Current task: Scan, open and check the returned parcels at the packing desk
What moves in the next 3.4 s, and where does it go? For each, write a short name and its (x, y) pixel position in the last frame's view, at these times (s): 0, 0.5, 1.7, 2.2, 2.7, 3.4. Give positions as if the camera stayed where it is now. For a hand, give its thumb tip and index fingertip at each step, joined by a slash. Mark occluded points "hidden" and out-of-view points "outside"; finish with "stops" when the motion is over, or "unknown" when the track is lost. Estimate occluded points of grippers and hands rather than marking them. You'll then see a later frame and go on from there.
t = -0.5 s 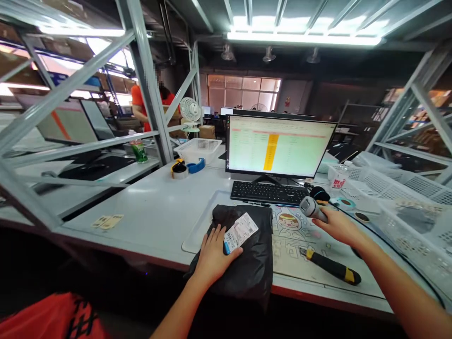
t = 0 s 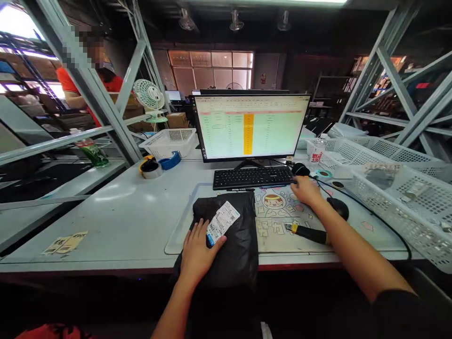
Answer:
black plastic parcel with shipping label: (222, 240) (225, 241) (222, 231) (212, 237) (218, 238) (209, 238)
yellow and black utility knife: (308, 233) (308, 233) (283, 204) (303, 220) stops
left hand: (220, 235)/(207, 220) (219, 235)/(207, 221) (189, 231)/(193, 229) (213, 223)/(213, 214) (208, 214)/(210, 213) (183, 197)/(182, 195)
right hand: (293, 185)/(294, 182) (270, 187)/(273, 182) (279, 211)/(279, 207) (230, 239)/(227, 227) (219, 240)/(215, 218) (266, 322)/(269, 332)

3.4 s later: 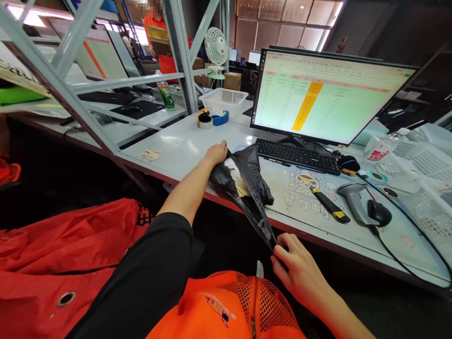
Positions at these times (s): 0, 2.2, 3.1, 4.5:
white and pale yellow packets: (237, 178) hidden (247, 196) (245, 192)
right hand: (275, 250)/(275, 256) (392, 251)/(387, 242) (291, 194)/(287, 203) unknown

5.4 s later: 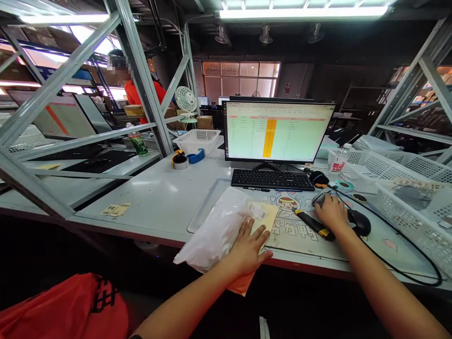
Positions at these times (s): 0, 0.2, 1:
grey barcode scanner: (325, 202) (333, 206) (333, 206)
left hand: (273, 253)/(271, 232) (273, 251)/(271, 232) (259, 264)/(269, 232)
right hand: (317, 201)/(325, 194) (293, 193)/(292, 187) (287, 191)/(289, 183)

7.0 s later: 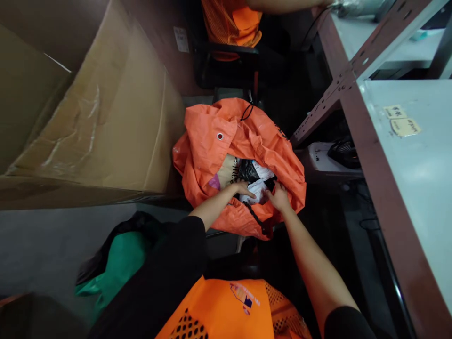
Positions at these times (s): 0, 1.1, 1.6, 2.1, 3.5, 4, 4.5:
large orange drawstring sack: (239, 165) (239, 180) (248, 207) (260, 240) stops
white mailer and black parcel bunch: (254, 193) (234, 192) (247, 181) (290, 145) outside stops
black labelled parcel and pale mailer bunch: (254, 170) (254, 170) (254, 170) (254, 170) hidden (227, 177) outside
left hand: (254, 197)/(250, 185) (236, 207)/(245, 190) unknown
right hand: (267, 190)/(273, 181) (264, 218)/(271, 202) (269, 229)/(276, 211) (313, 251)/(309, 237) (299, 239)/(294, 239) (300, 243)/(292, 240) (313, 254)/(301, 247)

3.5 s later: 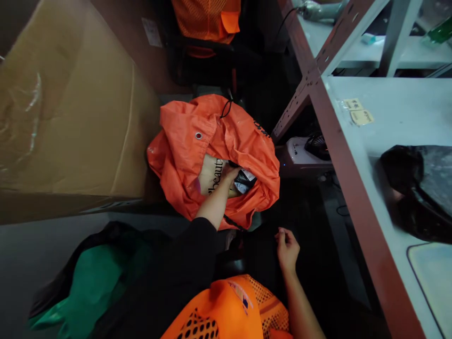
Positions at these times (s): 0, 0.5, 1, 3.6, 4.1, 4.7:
large orange drawstring sack: (214, 160) (214, 160) (214, 160) (209, 167) (207, 166) (203, 164)
black labelled parcel and pale mailer bunch: hidden (204, 172) (450, 127) (414, 89) stops
tan Sbeauty paper mailer: (214, 175) (214, 175) (214, 175) (219, 186) outside outside
pink plastic parcel: (196, 186) hidden hidden (191, 194) (240, 173) (406, 137)
right hand: (282, 228)/(278, 229) (282, 232)/(276, 230) (294, 241)/(284, 236) (231, 212)/(231, 214) unknown

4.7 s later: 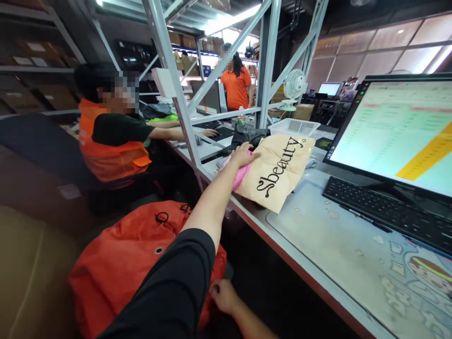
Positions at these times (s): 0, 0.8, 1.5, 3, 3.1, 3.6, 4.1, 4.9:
large orange drawstring sack: (141, 268) (146, 264) (154, 257) (147, 257) (146, 258) (158, 274) (175, 296) (172, 282)
pink plastic parcel: (242, 172) (220, 142) (212, 156) stops
tan mailer and grey parcel bunch: hidden hidden (178, 281) hidden hidden (145, 283) (203, 214) (261, 145)
left hand: (262, 152)/(255, 146) (222, 131)/(213, 131) (180, 261)/(179, 267) unknown

